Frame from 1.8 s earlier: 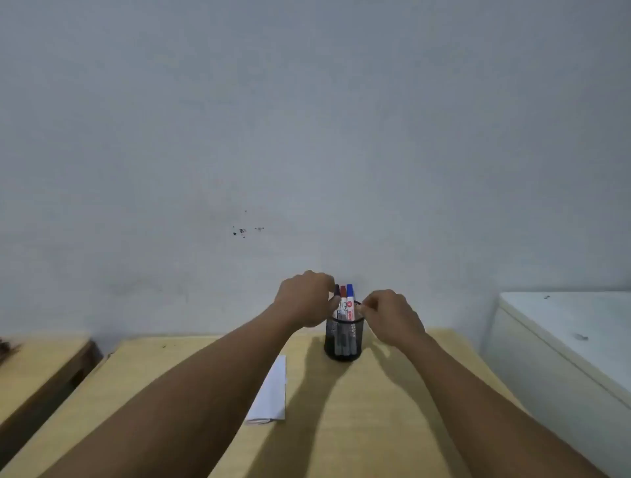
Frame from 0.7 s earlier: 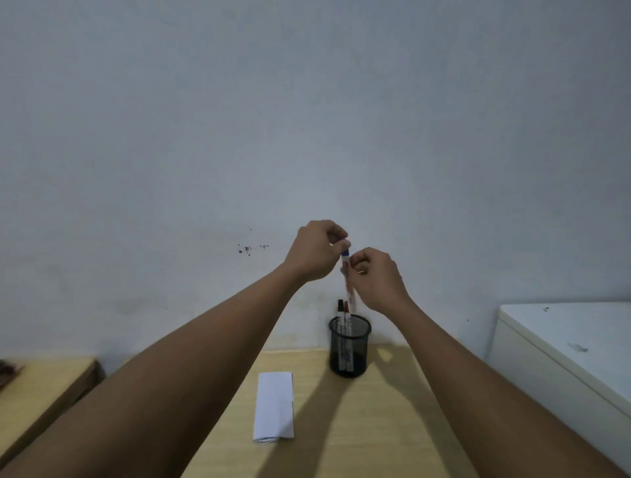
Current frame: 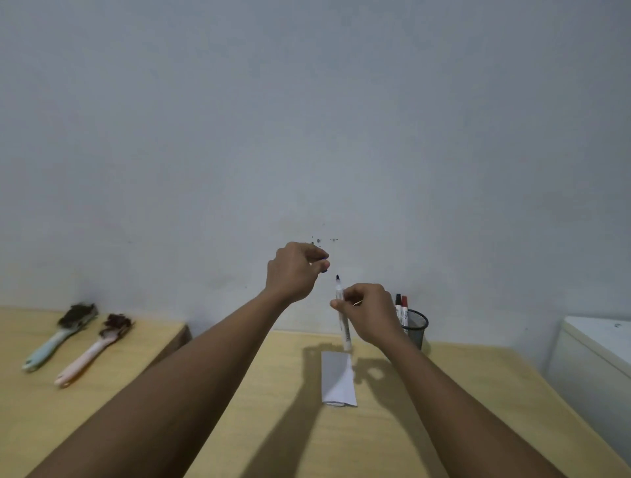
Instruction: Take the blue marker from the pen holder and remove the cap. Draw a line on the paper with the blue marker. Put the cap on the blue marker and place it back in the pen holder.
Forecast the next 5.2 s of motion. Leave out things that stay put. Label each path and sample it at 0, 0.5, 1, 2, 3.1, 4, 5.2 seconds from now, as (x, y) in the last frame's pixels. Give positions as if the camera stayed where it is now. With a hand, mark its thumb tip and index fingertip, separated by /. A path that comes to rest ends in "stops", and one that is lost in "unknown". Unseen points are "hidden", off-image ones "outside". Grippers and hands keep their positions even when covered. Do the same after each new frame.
blue marker: (343, 313) (338, 342) (349, 319) (343, 327) (340, 328) (363, 312) (432, 265)
blue marker cap: (325, 264) (294, 347) (294, 350) (294, 355) (294, 355) (294, 354) (407, 270)
left hand: (326, 260)/(328, 259) (296, 346)/(297, 342) (316, 356)/(314, 342) (328, 390)/(328, 362) (330, 389)/(329, 362) (300, 352)/(299, 348) (415, 267)/(410, 261)
right hand: (329, 301)/(335, 304) (335, 327)/(339, 311) (348, 321)/(347, 304) (327, 333)/(328, 337) (326, 335)/(329, 340) (347, 315)/(347, 321) (429, 275)/(438, 252)

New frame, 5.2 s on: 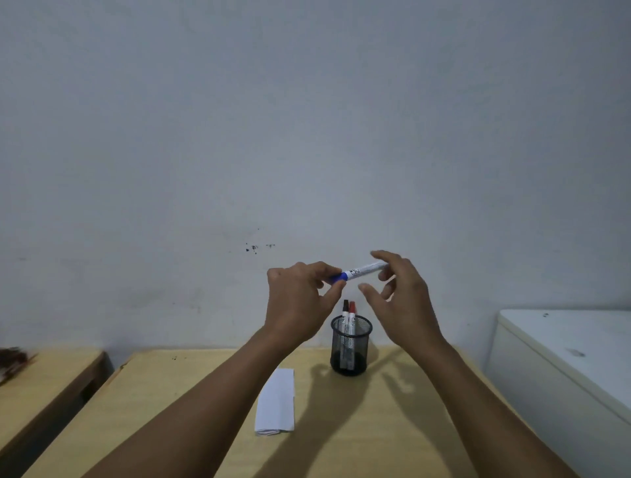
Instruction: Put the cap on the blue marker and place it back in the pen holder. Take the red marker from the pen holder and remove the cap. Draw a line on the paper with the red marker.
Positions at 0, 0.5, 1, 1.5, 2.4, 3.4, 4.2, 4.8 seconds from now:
blue marker: (359, 272) (369, 306) (360, 332) (355, 335) stops
red marker: (351, 336) (351, 336) (351, 336) (350, 323) (304, 270) (309, 339) (293, 346) (293, 345)
blue marker cap: (338, 278) (374, 283) (362, 307) (354, 305) stops
red marker cap: (352, 307) (352, 307) (352, 301) (352, 293) (257, 266) hidden (226, 390) (226, 390)
left hand: (345, 274)/(341, 267) (356, 293)/(355, 285) (354, 303)/(357, 298) (353, 294)/(354, 289) (251, 254)/(255, 262) (228, 384)/(230, 363) (269, 420)/(267, 391) (271, 419)/(268, 382)
right hand: (362, 281)/(370, 257) (366, 293)/(372, 277) (359, 312)/(359, 295) (367, 296)/(363, 278) (272, 273)/(275, 261) (286, 343)/(289, 340) (269, 354)/(270, 365) (268, 354)/(270, 363)

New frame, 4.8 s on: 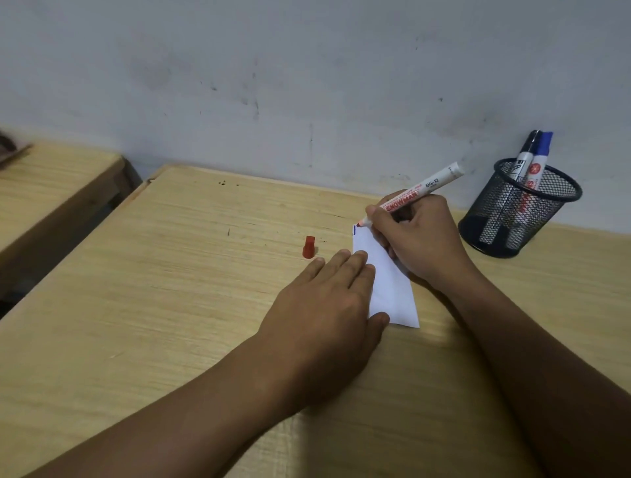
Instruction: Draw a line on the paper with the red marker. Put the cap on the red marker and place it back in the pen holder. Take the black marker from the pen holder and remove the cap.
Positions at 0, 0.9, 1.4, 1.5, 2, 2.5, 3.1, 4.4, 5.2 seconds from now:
red marker: (411, 195) (410, 195) (479, 182) (497, 178) outside hidden outside (533, 197) (533, 197)
black marker: (511, 187) (511, 187) (511, 187) (511, 187) (511, 187) (511, 187) (511, 187) outside hidden
red marker cap: (309, 246) (309, 246) (370, 215) (390, 206) (600, 100) hidden outside hidden hidden
black marker cap: (532, 141) (532, 141) (532, 141) (532, 141) (532, 141) (532, 141) (532, 141) outside hidden
left hand: (386, 304)/(377, 247) (386, 303)/(378, 247) (349, 238)/(344, 205) (327, 234)/(323, 219) (593, 122)/(592, 97) unknown
right hand: (371, 203)/(370, 217) (369, 211)/(368, 223) (426, 178)/(426, 188) (442, 175)/(446, 187) outside unknown

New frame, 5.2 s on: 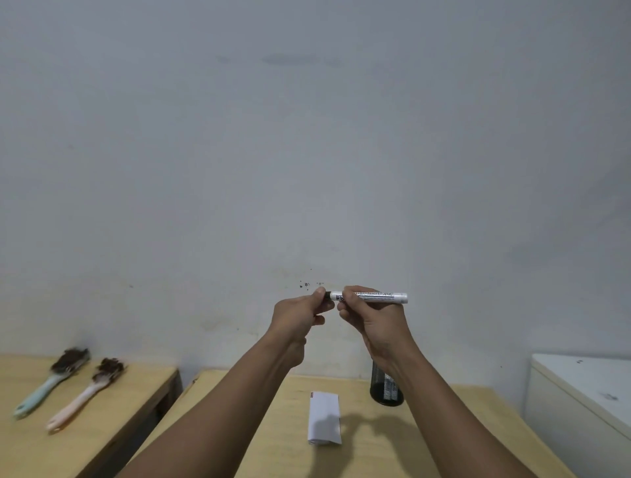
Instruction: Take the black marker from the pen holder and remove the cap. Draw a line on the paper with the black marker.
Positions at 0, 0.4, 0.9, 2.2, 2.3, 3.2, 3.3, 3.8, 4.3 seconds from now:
black marker: (367, 297) (354, 317) (348, 348) (336, 369) (335, 368) (335, 369) (334, 369) (339, 367) (354, 365)
black marker cap: (326, 296) (318, 313) hidden (289, 390) stops
left hand: (324, 286)/(333, 299) (316, 302)/(324, 314) (296, 348)/(297, 359) (316, 418)/(317, 401) (316, 419)/(316, 400) (317, 419)/(317, 401) (318, 419)/(316, 402) (318, 420)/(317, 400) (298, 387)/(297, 386)
right hand: (344, 293)/(343, 291) (333, 317)/(332, 308) (332, 351)/(330, 343) (323, 370)/(322, 380) (322, 370)/(321, 380) (322, 372)/(321, 382) (321, 372)/(321, 382) (327, 367)/(324, 378) (340, 361)/(338, 373)

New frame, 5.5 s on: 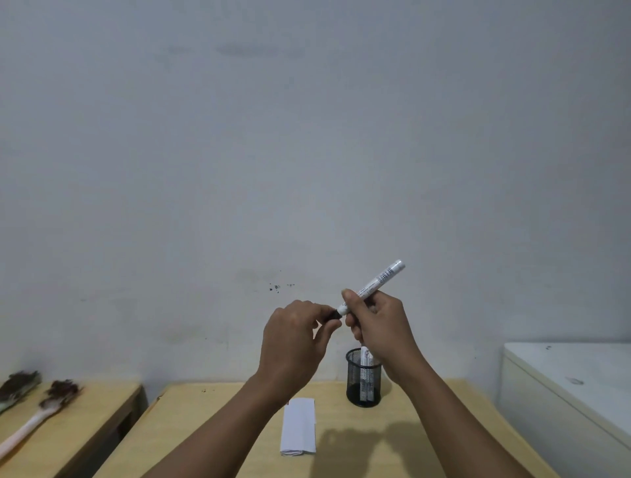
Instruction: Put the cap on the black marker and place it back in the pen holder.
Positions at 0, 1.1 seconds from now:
black marker: (369, 290) (377, 342)
black marker cap: (333, 316) (378, 318)
left hand: (338, 320)/(338, 316) (369, 366)/(354, 336)
right hand: (346, 288)/(343, 310) (373, 333)/(378, 308)

